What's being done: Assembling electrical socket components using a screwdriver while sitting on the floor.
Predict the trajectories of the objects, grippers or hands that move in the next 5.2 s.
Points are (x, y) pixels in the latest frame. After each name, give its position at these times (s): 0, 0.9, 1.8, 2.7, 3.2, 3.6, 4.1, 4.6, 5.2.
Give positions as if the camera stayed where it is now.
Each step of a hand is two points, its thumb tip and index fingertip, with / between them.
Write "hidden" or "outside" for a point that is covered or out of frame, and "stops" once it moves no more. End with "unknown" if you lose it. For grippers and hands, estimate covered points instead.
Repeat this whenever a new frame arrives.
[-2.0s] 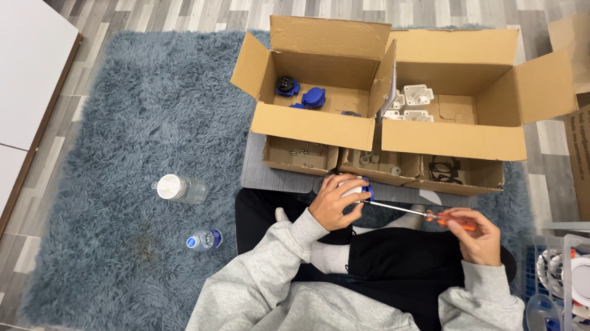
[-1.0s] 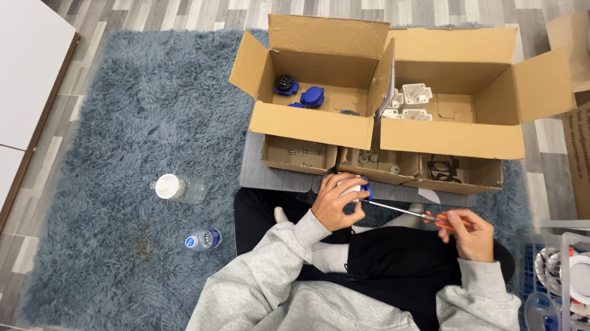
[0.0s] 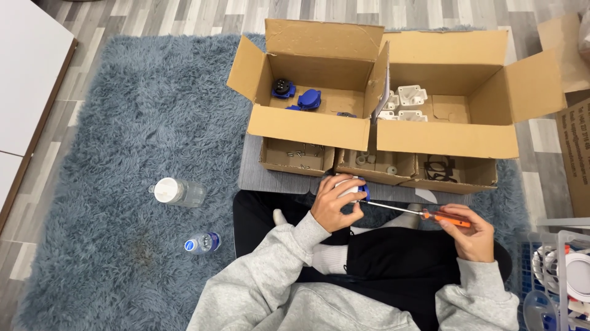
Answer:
orange-handled screwdriver: (424, 214) (428, 215) (398, 231) (360, 220) (357, 216) (356, 216) (356, 218) (359, 218) (365, 220)
blue and black socket with flip lid: (364, 189) (361, 190) (360, 190) (359, 190) (352, 191) (346, 190) (346, 190) (344, 229) (349, 249)
left hand: (357, 203)/(364, 196) (360, 200)/(361, 194) (325, 182)/(326, 179) (357, 210)/(368, 190) (347, 207)/(361, 197) (346, 205)/(356, 188) (350, 202)/(358, 183) (351, 247)/(349, 229) (359, 267)/(347, 248)
right hand: (442, 225)/(447, 212) (451, 222)/(453, 217) (416, 232)/(417, 226) (368, 234)/(367, 223) (356, 228)/(364, 213) (354, 229)/(364, 214) (353, 230)/(364, 216) (357, 233)/(354, 222) (360, 237)/(354, 235)

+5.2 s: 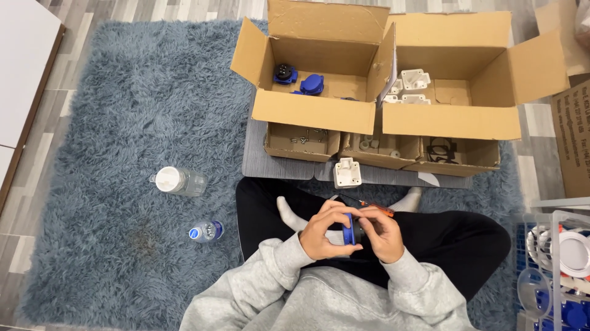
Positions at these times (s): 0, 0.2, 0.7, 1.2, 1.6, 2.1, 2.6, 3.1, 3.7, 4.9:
orange-handled screwdriver: (361, 203) (361, 203) (361, 203) (361, 203) (359, 200) (364, 200) (374, 232) (376, 209) (373, 205) (361, 207)
blue and black socket with flip lid: (351, 230) (353, 229) (329, 212) (330, 216) (317, 218) (312, 215) (304, 205) (311, 190) (317, 193) (311, 188)
thin black rubber gasket: (356, 227) (359, 224) (404, 200) hidden hidden hidden hidden hidden hidden hidden
left hand: (362, 247)/(350, 229) (362, 246)/(348, 228) (338, 227)/(320, 213) (333, 233)/(325, 210) (309, 214)/(316, 205) (295, 206)/(314, 202) (293, 197)/(307, 193) (302, 183)/(314, 175) (317, 187)/(325, 184) (305, 177)/(319, 178)
right hand: (361, 219)/(355, 216) (364, 218)/(361, 217) (418, 195)/(416, 203) (486, 172)/(489, 163) (364, 215)/(367, 197) (370, 210)/(368, 198) (389, 237)/(377, 235) (392, 215)/(393, 213) (387, 204)/(395, 205) (370, 214)/(380, 218)

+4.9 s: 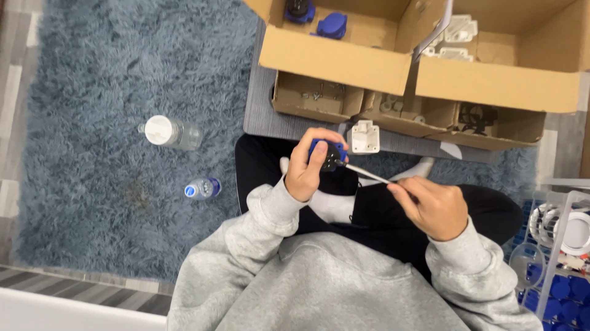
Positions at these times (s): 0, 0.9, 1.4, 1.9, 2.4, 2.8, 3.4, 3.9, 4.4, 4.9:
orange-handled screwdriver: (385, 181) (386, 184) (389, 190) (384, 188) (374, 183) (376, 188) (375, 200) (361, 176) (400, 194) (400, 194)
blue and black socket with flip lid: (328, 155) (333, 160) (333, 164) (321, 158) (326, 156) (331, 162) (325, 174) (319, 173) (334, 182) (349, 199)
left hand: (321, 141)/(338, 143) (331, 145)/(344, 151) (331, 152)/(343, 154) (314, 142)/(331, 146) (321, 139)/(336, 144) (324, 142)/(337, 151) (322, 161)/(334, 162) (335, 185)/(323, 159) (335, 176)/(337, 170) (346, 184)/(362, 188)
right hand: (391, 186)/(400, 191) (388, 187)/(399, 195) (385, 190)/(395, 198) (387, 190)/(399, 195) (384, 187)/(398, 191) (380, 191)/(394, 199) (375, 197)/(381, 203) (358, 173)/(361, 171) (347, 199)/(349, 179) (337, 206)/(351, 182)

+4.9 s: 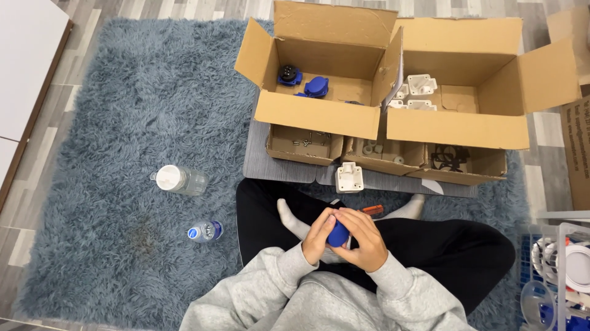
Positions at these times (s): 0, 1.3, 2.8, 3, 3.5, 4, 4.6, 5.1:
blue and black socket with flip lid: (336, 231) (345, 239) (337, 221) (333, 221) (340, 221) (338, 219) (347, 222) (341, 223)
left hand: (332, 216)/(348, 220) (341, 227)/(355, 243) (340, 235)/(344, 208) (344, 237)/(339, 203) (340, 236)/(340, 206) (338, 237)/(336, 203) (347, 241)/(345, 206) (342, 225)/(347, 203)
right hand: (327, 238)/(336, 214) (366, 216)/(350, 225) (338, 245)/(347, 212) (347, 233)/(350, 209) (352, 228)/(354, 213) (348, 233)/(352, 226) (351, 235)/(352, 210) (337, 242)/(340, 220)

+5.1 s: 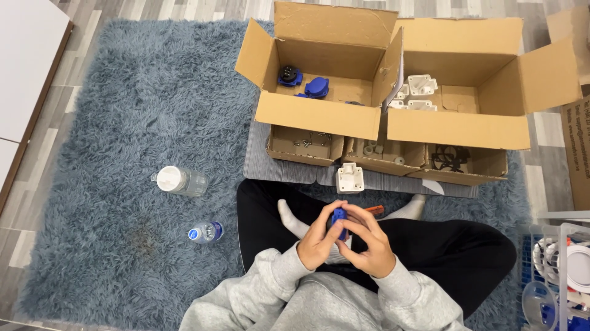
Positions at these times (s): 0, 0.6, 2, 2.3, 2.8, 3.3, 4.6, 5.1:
blue and black socket with flip lid: (339, 223) (339, 230) (333, 225) (332, 219) (329, 215) (322, 210) (338, 229) (346, 218)
left hand: (341, 225)/(345, 203) (333, 219)/(348, 208) (333, 238)/(340, 201) (333, 235)/(335, 200) (324, 221)/(329, 195) (332, 215)/(327, 187) (330, 208)/(335, 197) (347, 223)/(353, 192)
right hand: (336, 243)/(339, 221) (361, 225)/(351, 214) (327, 243)/(327, 215) (328, 239)/(329, 212) (326, 224)/(328, 206) (325, 222)/(330, 202) (350, 242)/(338, 221) (355, 231)/(351, 205)

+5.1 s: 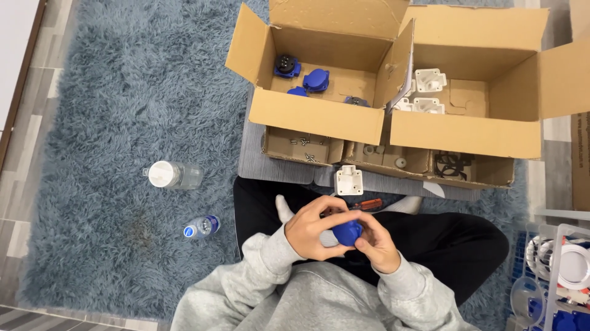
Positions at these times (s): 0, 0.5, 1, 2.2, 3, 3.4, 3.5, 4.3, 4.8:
blue and black socket with flip lid: (347, 231) (326, 111) (320, 94) stops
white square socket housing: (348, 181) (348, 181) (348, 182) (345, 219) (351, 218) (346, 222) (345, 220) (348, 221) (347, 216)
left hand: (348, 243)/(357, 214) (342, 131)/(333, 86) (324, 148)/(321, 127) (345, 239)/(342, 205) (351, 242)/(347, 203) (342, 228)/(345, 197) (344, 231)/(343, 197) (341, 227)/(347, 196) (350, 235)/(345, 195)
right hand: (356, 242)/(353, 214) (352, 211)/(356, 194) (350, 198)/(353, 187) (348, 236)/(356, 199) (355, 228)/(359, 197) (345, 240)/(351, 209) (345, 242)/(349, 209) (348, 236)/(356, 202) (357, 225)/(357, 193)

